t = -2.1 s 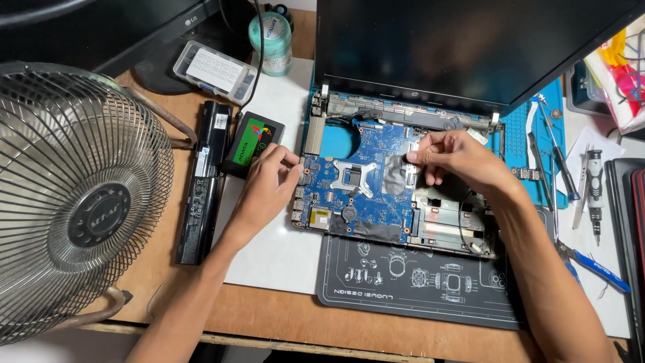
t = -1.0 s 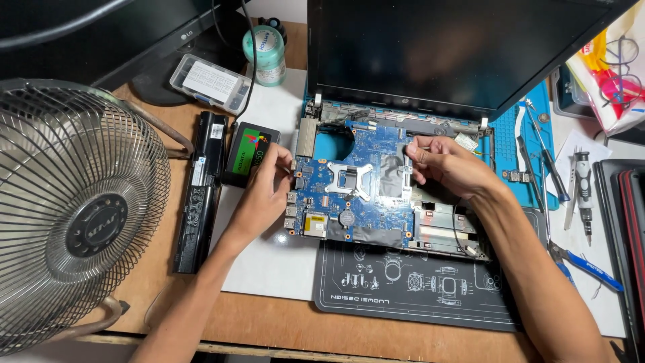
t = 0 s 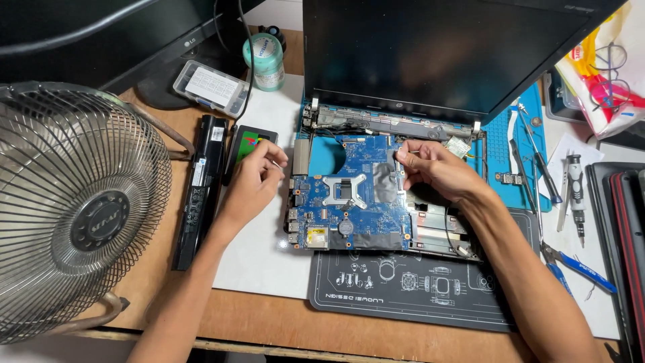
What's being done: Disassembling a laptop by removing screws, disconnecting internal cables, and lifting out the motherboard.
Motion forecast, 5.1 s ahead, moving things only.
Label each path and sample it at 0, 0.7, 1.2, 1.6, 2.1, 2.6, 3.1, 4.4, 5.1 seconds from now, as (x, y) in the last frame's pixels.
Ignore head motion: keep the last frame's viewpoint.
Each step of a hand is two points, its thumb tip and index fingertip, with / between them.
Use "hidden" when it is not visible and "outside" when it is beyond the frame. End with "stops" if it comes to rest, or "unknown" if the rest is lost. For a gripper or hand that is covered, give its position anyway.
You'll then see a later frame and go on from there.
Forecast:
left hand: (274, 173)/(284, 162) (305, 126)/(303, 123) (306, 124)/(305, 123) (308, 125)/(303, 123) (307, 124)/(303, 124) (306, 122)/(302, 123) (309, 127)/(304, 122) (307, 126)/(312, 117) (316, 122)/(317, 115)

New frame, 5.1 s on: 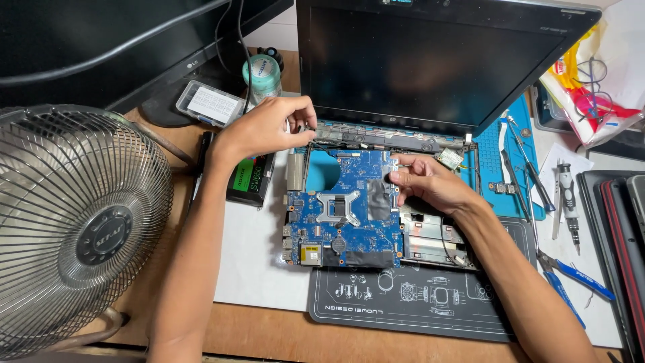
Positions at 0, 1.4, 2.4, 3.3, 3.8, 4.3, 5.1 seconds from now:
blue laptop motherboard: (343, 211) (345, 215) (354, 206) (431, 249) (583, 251) outside outside
laptop screen lid: (421, 66) (420, 97) (420, 84) stops
left hand: (312, 136)/(313, 130) (296, 93)/(304, 89) (295, 191)/(304, 184) (378, 255)/(365, 220) (533, 224)/(530, 205) outside outside
right hand: (393, 176)/(385, 172) (390, 181)/(380, 173) (409, 164)/(396, 159) (493, 233)/(487, 193) outside outside outside

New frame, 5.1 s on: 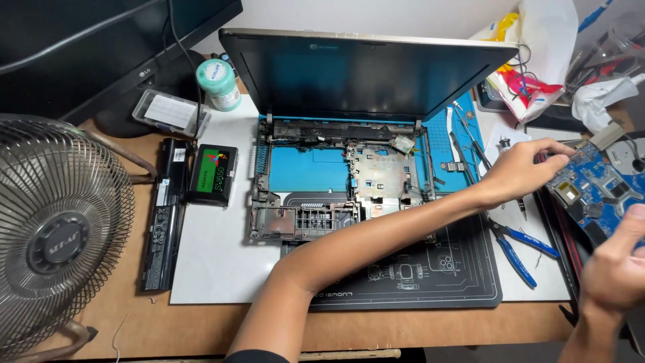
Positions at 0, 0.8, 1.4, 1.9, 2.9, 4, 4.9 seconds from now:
blue laptop motherboard: (603, 187) (550, 168) stops
small wireless card with wires: (402, 144) (402, 144) (402, 144) (402, 144) (402, 144) (440, 127) (433, 139)
left hand: (566, 158)/(574, 157) (326, 172)/(338, 174) (295, 185)/(297, 180) (307, 201)/(307, 191) (312, 208)/(310, 193) stops
right hand: (625, 205)/(623, 263) (412, 170)/(407, 167) (425, 173)/(418, 170) (425, 168)/(418, 162) (426, 167)/(421, 153) (451, 152)/(453, 132) (437, 156)/(434, 150)

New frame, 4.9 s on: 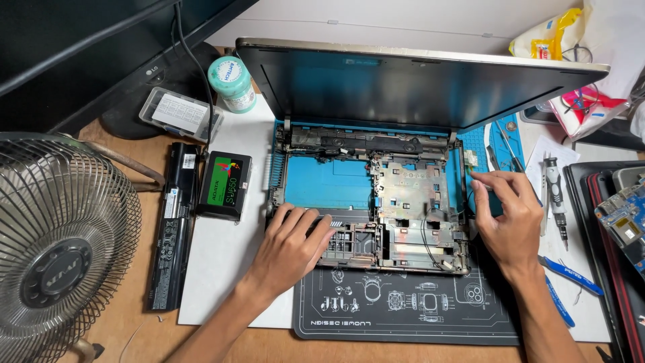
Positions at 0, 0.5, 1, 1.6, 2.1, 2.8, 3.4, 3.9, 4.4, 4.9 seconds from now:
left hand: (331, 231)/(327, 218) (330, 229)/(326, 217) (305, 207)/(304, 197) (294, 179)/(295, 157) (271, 165)/(280, 140) (270, 165)/(280, 141) (300, 188)/(296, 180) (296, 187)/(290, 182) (300, 192)/(291, 189) (304, 186)/(299, 158)
right hand: (477, 182)/(473, 174) (476, 183)/(473, 176) (471, 185)/(469, 177) (465, 188)/(463, 179) (464, 189)/(463, 180) (461, 190)/(459, 182) (460, 189)/(458, 181) (462, 189)/(459, 181) (461, 189)/(458, 180) (407, 214)/(403, 202)

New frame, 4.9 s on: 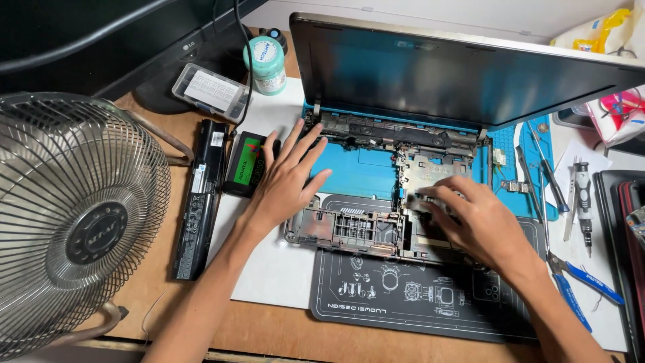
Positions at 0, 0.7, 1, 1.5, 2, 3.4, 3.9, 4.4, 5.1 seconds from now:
left hand: (330, 172)/(327, 143) (324, 171)/(325, 151) (323, 172)/(324, 153) stops
right hand: (432, 207)/(429, 195) (374, 156)/(373, 142) (370, 145)/(370, 138) (367, 144)/(363, 133) (362, 145)/(356, 132) (361, 144)/(357, 130) (361, 145)/(356, 131) (360, 146)/(356, 137) (355, 155)/(352, 148)

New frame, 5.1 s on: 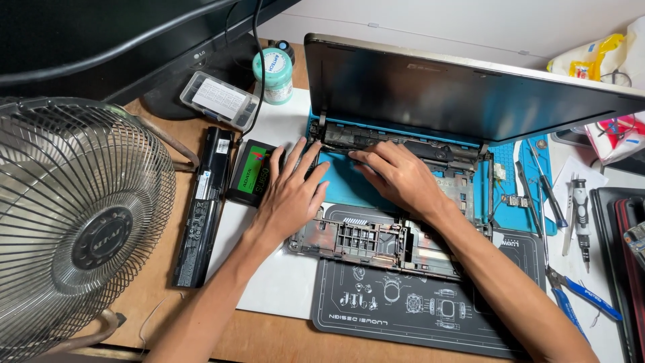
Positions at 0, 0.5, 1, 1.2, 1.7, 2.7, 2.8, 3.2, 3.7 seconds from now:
left hand: (326, 182)/(327, 165) (327, 185)/(329, 166) (329, 186)/(330, 156) (331, 183)/(333, 150) (336, 167)/(336, 151) (339, 193)/(334, 170) (338, 192)/(333, 172) stops
right hand: (360, 166)/(357, 158) (367, 156)/(365, 150) (368, 156)/(366, 152) (367, 157)/(363, 153) (368, 160)/(365, 156) (370, 153)/(373, 145) (369, 154)/(373, 147) stops

